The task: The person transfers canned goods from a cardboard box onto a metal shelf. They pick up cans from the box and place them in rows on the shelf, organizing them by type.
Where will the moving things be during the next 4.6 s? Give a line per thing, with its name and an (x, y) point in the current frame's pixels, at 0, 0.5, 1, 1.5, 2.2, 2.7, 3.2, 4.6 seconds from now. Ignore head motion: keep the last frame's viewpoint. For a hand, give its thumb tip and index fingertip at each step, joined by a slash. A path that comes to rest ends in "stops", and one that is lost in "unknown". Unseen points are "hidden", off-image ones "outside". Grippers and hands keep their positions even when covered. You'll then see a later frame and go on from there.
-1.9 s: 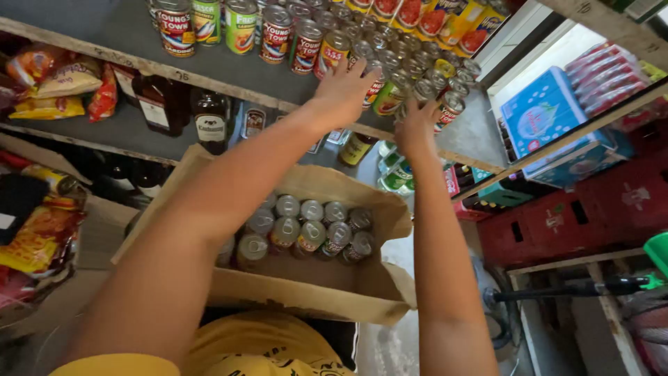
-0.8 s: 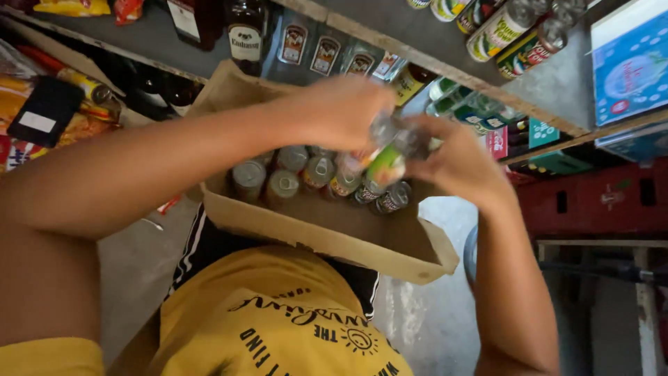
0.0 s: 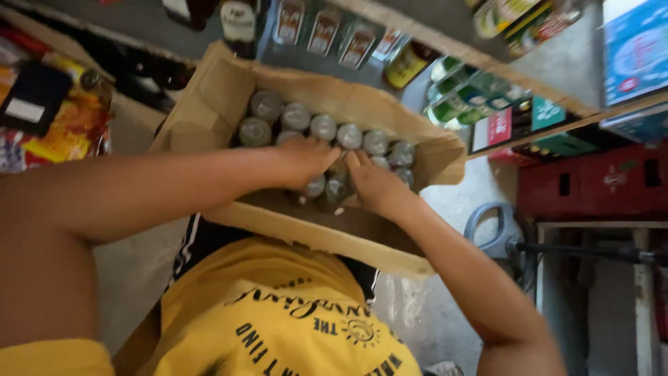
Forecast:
white and yellow sardine can: (503, 15) (503, 15) (518, 1) (512, 29) (380, 217) (372, 209) (373, 202) (372, 203)
dark green Young's Town can: (543, 28) (543, 28) (543, 28) (534, 34) (419, 211) (393, 214) (400, 207) (401, 212)
left hand: (307, 190)/(332, 157) (458, 49)/(497, 19) (491, 33)/outside (498, 28)/outside (382, 216)/(392, 192) (361, 204)/(381, 186) (363, 202)/(388, 179) outside
right hand: (345, 206)/(349, 158) (540, 73)/(570, 32) (521, 62)/(548, 35) (525, 47)/(546, 25) (427, 225)/(421, 188) (397, 224)/(396, 183) (402, 219)/(396, 184) (445, 22)/outside

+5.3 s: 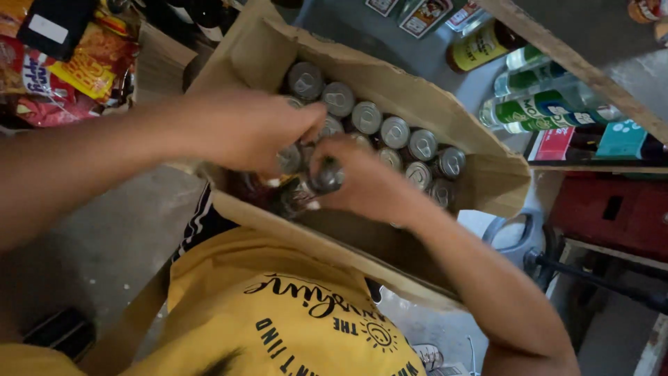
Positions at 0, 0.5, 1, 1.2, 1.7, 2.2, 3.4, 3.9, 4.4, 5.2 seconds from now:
red and yellow 555 can: (273, 169) (252, 182) (280, 198) stops
dark Young's Town can: (311, 184) (290, 194) (314, 191) stops
red Young's Town can: outside outside outside outside outside (455, 60) (345, 206) stops
red Young's Town can: outside outside outside outside outside (502, 103) (376, 223) stops
white and yellow Young's Town can: outside outside outside outside outside hidden hidden outside (641, 3) (405, 256)
black and yellow Family can: outside outside outside outside outside outside outside outside outside (466, 270)
left hand: (277, 173)/(301, 134) (265, 162)/(287, 143) outside outside outside (450, 117)/(500, 13) (362, 206)/(397, 176) outside (604, 4)/outside (412, 257)/(439, 220)
right hand: (316, 207)/(316, 173) (309, 210)/(290, 160) (496, 7)/outside outside outside (503, 118)/(563, 18) (419, 215)/(419, 185) (649, 41)/outside (629, 57)/outside (446, 288)/(448, 253)

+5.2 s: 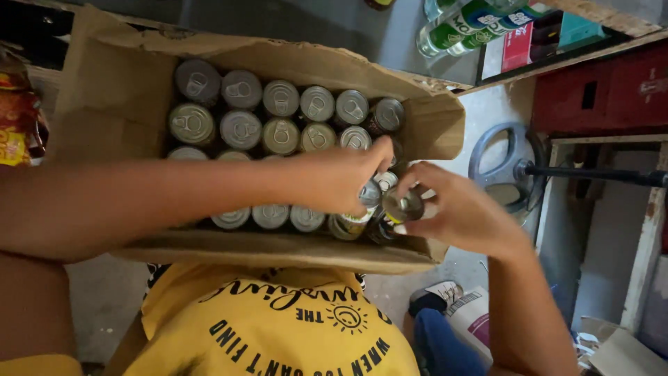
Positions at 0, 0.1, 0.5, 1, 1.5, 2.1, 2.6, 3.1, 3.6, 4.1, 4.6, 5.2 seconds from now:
white and yellow Young's Town can: (355, 212) (353, 216) (346, 226) hidden hidden hidden (347, 180) stops
black and yellow Family can: (397, 212) (394, 213) (382, 225) (375, 196) stops
red Young's Town can: outside outside outside outside outside outside (238, 88) (219, 26) (203, 14) outside stops
orange-red sardine can: outside outside outside outside outside outside (282, 19) (242, 30) (236, 26) (238, 12) stops
left hand: (362, 211)/(381, 166) (363, 217)/(382, 170) (369, 208)/(395, 179) outside outside outside (265, 74)/(261, 20) (224, 6)/outside outside outside outside outside
right hand: (402, 232)/(398, 197) (396, 238)/(391, 202) (400, 216)/(394, 188) outside outside outside (289, 16)/outside (257, 31)/outside (252, 27)/outside outside outside outside

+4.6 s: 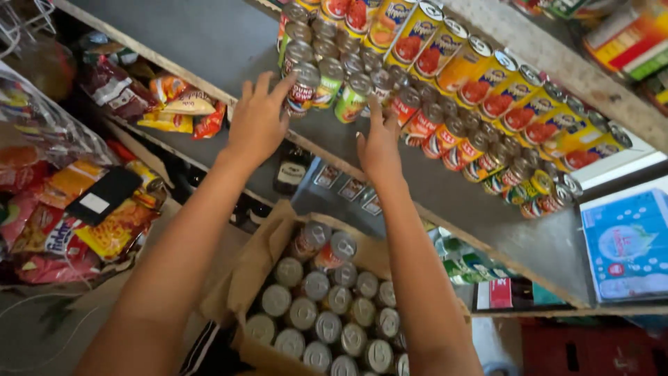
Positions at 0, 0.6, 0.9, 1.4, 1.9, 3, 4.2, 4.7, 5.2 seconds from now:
red Young's Town can: (302, 90) (311, 117) (368, 152) (404, 271) (371, 271) (355, 276) (359, 262) stops
green Fresco can: (353, 98) (360, 127) (397, 175) (422, 300) (388, 294) (374, 286) (380, 277) stops
red and green Young's Town can: (296, 56) (296, 56) hidden hidden hidden hidden (297, 65) (337, 121) (373, 220)
green Fresco can: (327, 84) (327, 84) hidden hidden hidden hidden (326, 89) (358, 136) (479, 237)
left hand: (283, 115)/(294, 75) (311, 137)/(311, 112) (374, 165)/(373, 131) (415, 281)/(424, 242) (367, 282)/(389, 250) (358, 259)/(379, 249) (288, 95)/(296, 57) (329, 135)/(341, 103) (456, 217)/(450, 189)
right hand: (359, 138)/(374, 98) (362, 147)/(371, 139) (391, 182)/(406, 165) (422, 288)/(434, 259) (392, 301)/(396, 268) (380, 284)/(392, 257) (326, 117)/(339, 85) (354, 152)/(372, 123) (471, 232)/(497, 204)

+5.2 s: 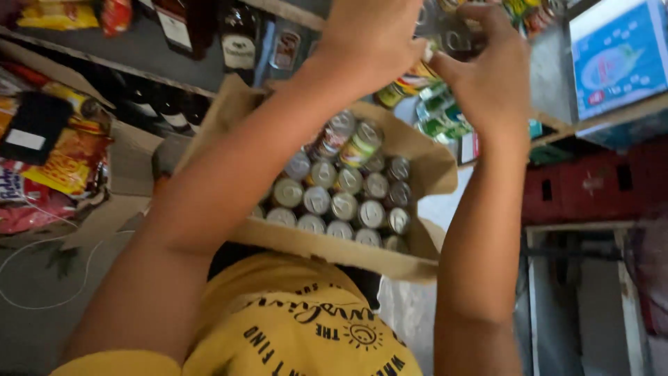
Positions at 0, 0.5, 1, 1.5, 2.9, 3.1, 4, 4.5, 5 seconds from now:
red and green Young's Town can: (332, 76) (390, 177) (396, 172) (389, 164) (381, 142) stops
green Fresco can: (444, 50) (418, 178) (410, 167) (405, 167) (408, 153) stops
red Uni-Pak can: hidden hidden hidden hidden outside outside (314, 57) (275, 142) (265, 148)
red and yellow 555 can: hidden hidden hidden hidden outside outside (406, 25) (311, 141) (295, 147)
left hand: (421, 46)/(410, 9) (405, 168)/(412, 131) (380, 168)/(404, 148) (383, 153)/(395, 145) outside outside unknown
right hand: (436, 55)/(464, 10) (419, 177)/(428, 149) (416, 172)/(426, 141) (410, 164)/(428, 142) (388, 5)/outside outside (395, 29)/outside (310, 138)/(321, 105) (300, 155)/(301, 115)

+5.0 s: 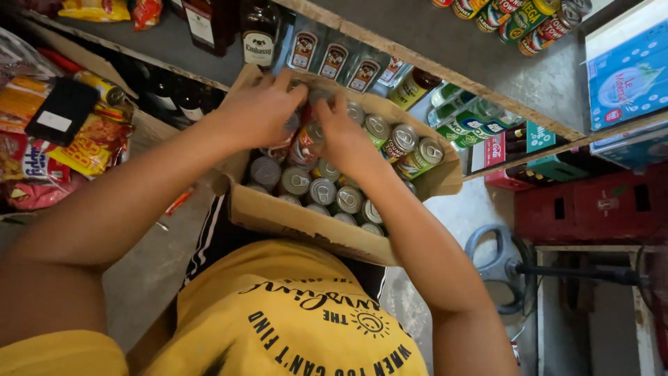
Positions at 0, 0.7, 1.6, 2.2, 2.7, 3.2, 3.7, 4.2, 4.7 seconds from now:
red Uni-Pak can: (280, 141) (273, 143) (280, 122) stops
red Uni-Pak can: hidden hidden outside outside (412, 6) (388, 98) (337, 151) (329, 160) (328, 161)
red and yellow 555 can: outside outside outside (441, 10) (423, 35) (415, 108) (365, 157) (359, 166) (356, 165)
left hand: (287, 134)/(300, 99) (287, 126)/(300, 100) outside outside (402, 10)/outside (415, 97)/(436, 30) (357, 147)/(375, 114) (345, 158)/(372, 118) (341, 152)/(370, 115)
right hand: (314, 152)/(318, 111) (308, 152)/(315, 107) (449, 22)/outside (440, 13)/outside (440, 27)/outside (426, 100)/(447, 61) (372, 153)/(380, 124) (369, 176)/(381, 121) (370, 168)/(377, 120)

